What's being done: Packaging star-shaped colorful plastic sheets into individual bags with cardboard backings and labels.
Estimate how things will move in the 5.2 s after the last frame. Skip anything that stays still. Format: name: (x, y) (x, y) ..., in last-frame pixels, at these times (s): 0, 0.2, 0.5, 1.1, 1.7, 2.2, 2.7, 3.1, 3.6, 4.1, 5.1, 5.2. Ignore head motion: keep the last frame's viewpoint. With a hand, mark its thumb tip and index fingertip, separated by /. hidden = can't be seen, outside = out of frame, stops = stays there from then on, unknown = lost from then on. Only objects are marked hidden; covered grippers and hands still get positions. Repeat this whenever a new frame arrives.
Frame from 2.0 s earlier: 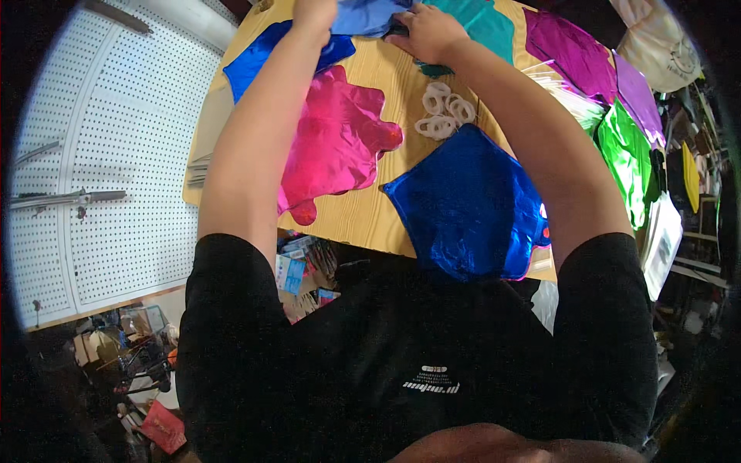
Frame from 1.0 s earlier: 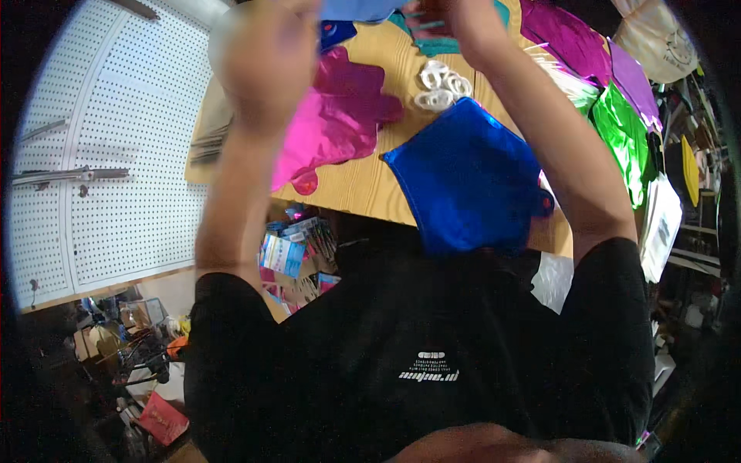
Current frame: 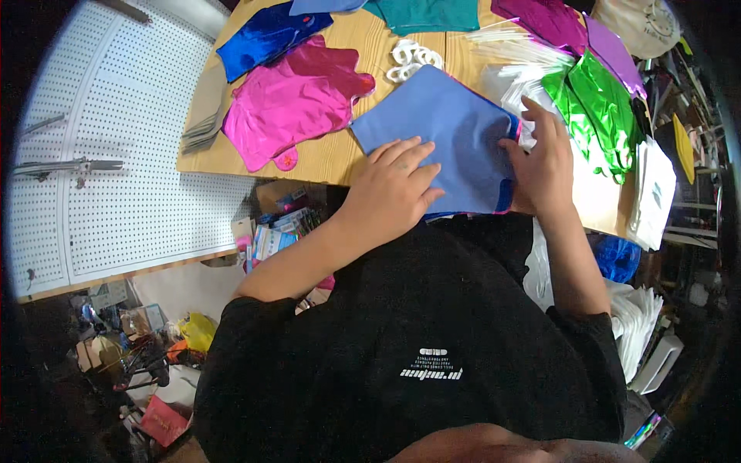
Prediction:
teal foil star sheet: (428, 12) (428, 12) (428, 12) (445, 8) (432, 4) outside outside (423, 2) (440, 141) (437, 140) (433, 150) (433, 150)
left hand: (437, 194)/(435, 168) (434, 143)/(434, 114) (443, 14)/(447, 2) (432, 11)/(438, 2) outside outside outside (383, 13)/outside (403, 192)/(416, 187) (366, 171)/(388, 163) (511, 19)/(512, 11) (514, 23)/(518, 18)
right hand: (514, 140)/(527, 98) (506, 156)/(517, 119) (497, 163)/(504, 126) (505, 142)/(512, 105) (441, 30)/(448, 8) (436, 30)/(451, 17) (435, 27)/(450, 14) outside (507, 136)/(522, 100) (508, 166)/(522, 166) (573, 134)/(588, 139) (574, 132)/(589, 136)

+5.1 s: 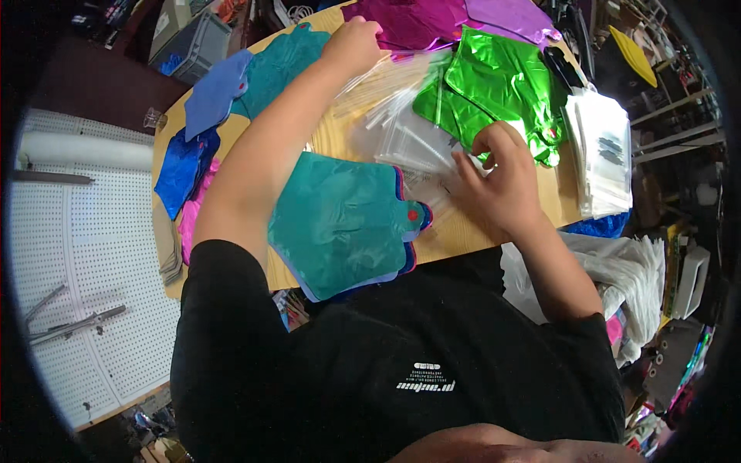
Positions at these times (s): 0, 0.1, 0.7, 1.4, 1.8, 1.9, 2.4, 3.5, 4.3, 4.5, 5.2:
magenta foil star sheet: (415, 21) (415, 21) (425, 22) (406, 22) (403, 23) (388, 20) (257, 27) (344, 209) (355, 222) stops
light purple foil star sheet: (509, 16) (509, 16) (509, 16) (509, 16) (509, 16) (509, 16) (509, 16) (509, 16) (509, 16) (509, 16) (528, 22)
left hand: (378, 42)/(377, 32) (382, 45)/(385, 36) (403, 35)/(415, 28) (400, 15)/(395, 19) outside outside outside (344, 245)/(336, 226) (490, 24)/(494, 13) (507, 24)/(509, 15) (513, 11)/(513, 5)
right hand: (464, 154)/(482, 151) (466, 150)/(484, 146) (444, 65)/(461, 59) (416, 48)/(427, 24) (429, 42)/(438, 31) (424, 40)/(432, 30) (414, 28)/(431, 18) (386, 197)/(382, 153) (468, 207)/(486, 179) (515, 203)/(536, 177) (538, 44)/(546, 38)

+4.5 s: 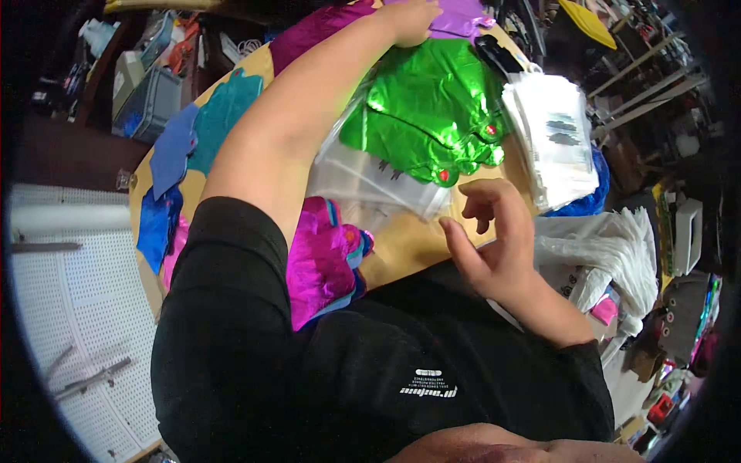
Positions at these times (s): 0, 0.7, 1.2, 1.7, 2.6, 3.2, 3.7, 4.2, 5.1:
light purple foil star sheet: (456, 16) (454, 14) (444, 11) (438, 15) (369, 37) (292, 75) (292, 233) (295, 244) (307, 256)
left hand: (432, 23)/(434, 12) (435, 7)/(435, 1) (433, 9)/(422, 11) (435, 10)/(425, 4) outside (237, 125)/(228, 111) (293, 296)/(292, 283) (306, 320)/(282, 291) (417, 120)/(429, 111)
right hand: (446, 220)/(463, 189) (464, 35)/(473, 26) (457, 35)/(454, 20) (460, 27)/(459, 14) (445, 31)/(466, 27) outside/(369, 42) (328, 220)/(328, 177) (341, 240)/(341, 221) (449, 194)/(468, 176)

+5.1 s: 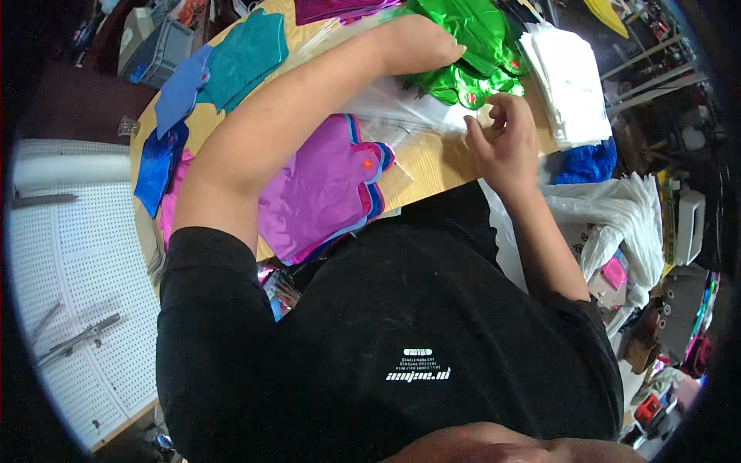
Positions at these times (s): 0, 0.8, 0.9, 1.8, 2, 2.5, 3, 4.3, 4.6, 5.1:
green foil star sheet: (469, 32) (450, 26) (436, 21) (283, 173) (289, 172) (285, 180) (287, 180) (326, 174) (320, 181) (315, 199)
stack of colorful foil star sheets: (321, 191) (321, 191) (321, 191) (321, 191) (311, 175) (308, 180) (307, 180) (325, 181) (329, 179) (325, 193)
left hand: (439, 55)/(449, 50) outside outside (310, 216)/(305, 200) (337, 232)/(317, 200) (377, 191)/(351, 162) (374, 190)/(351, 167) (242, 179)/(217, 154) (262, 192)/(255, 159) (261, 224)/(255, 181)
right hand: (472, 118)/(491, 100) (464, 81)/(481, 57) (464, 80)/(480, 58) (397, 154)/(396, 138) (410, 142)/(406, 133) (414, 147)/(409, 136) (405, 152)/(408, 143) (389, 146)/(393, 116) (394, 142)/(399, 128) (404, 190)/(378, 152)

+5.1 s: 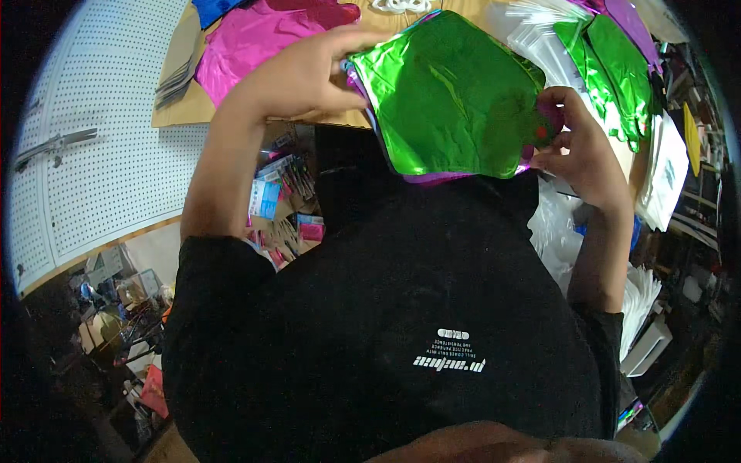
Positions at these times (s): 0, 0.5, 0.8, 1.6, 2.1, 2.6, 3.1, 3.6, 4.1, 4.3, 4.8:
green foil star sheet: (448, 98) (441, 97) (441, 95) (434, 100) (436, 96) (446, 92) (456, 95) (474, 100) (470, 153) (455, 130) (459, 99)
stack of colorful foil star sheets: (448, 101) (441, 100) (441, 97) (435, 101) (436, 98) (446, 94) (455, 95) (471, 102) (473, 95) (459, 106) (456, 103)
left hand: (367, 84)/(391, 38) (349, 83)/(374, 47) (356, 71)/(375, 41) (333, 84)/(369, 40) (335, 78)/(364, 44) (341, 61)/(362, 30) (382, 48)/outside (406, 67)/(403, 22) outside/(420, 8) (380, 31)/(403, 39) (379, 88)/(388, 47)
right hand: (538, 151)/(540, 104) (544, 138)/(541, 104) (536, 119)/(541, 102) (530, 148)/(528, 109) (533, 142)/(535, 111) (537, 116)/(541, 104) (553, 124)/(559, 121) (567, 126)/(579, 128) (605, 122)/(610, 115) (575, 122)/(579, 110) (551, 116)/(556, 108)

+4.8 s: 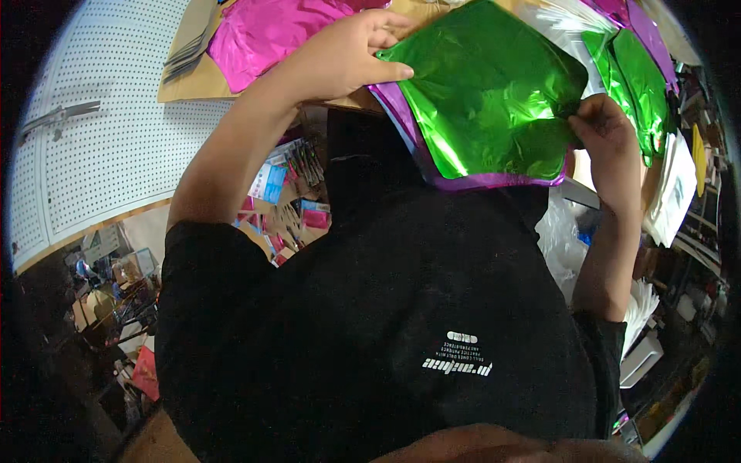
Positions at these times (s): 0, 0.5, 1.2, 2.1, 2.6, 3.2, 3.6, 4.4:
green foil star sheet: (486, 95) (472, 96) (464, 94) (467, 98) (489, 81) (462, 92) (459, 96) (460, 98)
stack of colorful foil star sheets: (484, 98) (470, 98) (464, 96) (467, 99) (489, 82) (461, 95) stops
left hand: (406, 75)/(418, 35) (372, 73)/(410, 34) (370, 76)/(389, 44) (364, 74)/(378, 50) (402, 56)/(405, 37) (360, 81)/(394, 40) (358, 67)/(383, 38) (360, 71)/(365, 56)
right hand: (574, 122)/(579, 115) (559, 156)/(562, 119) (559, 150)/(562, 115) (557, 130)/(560, 119) (593, 112)/(600, 108) (554, 152)/(553, 112) (556, 145)/(557, 115) (550, 149)/(553, 105)

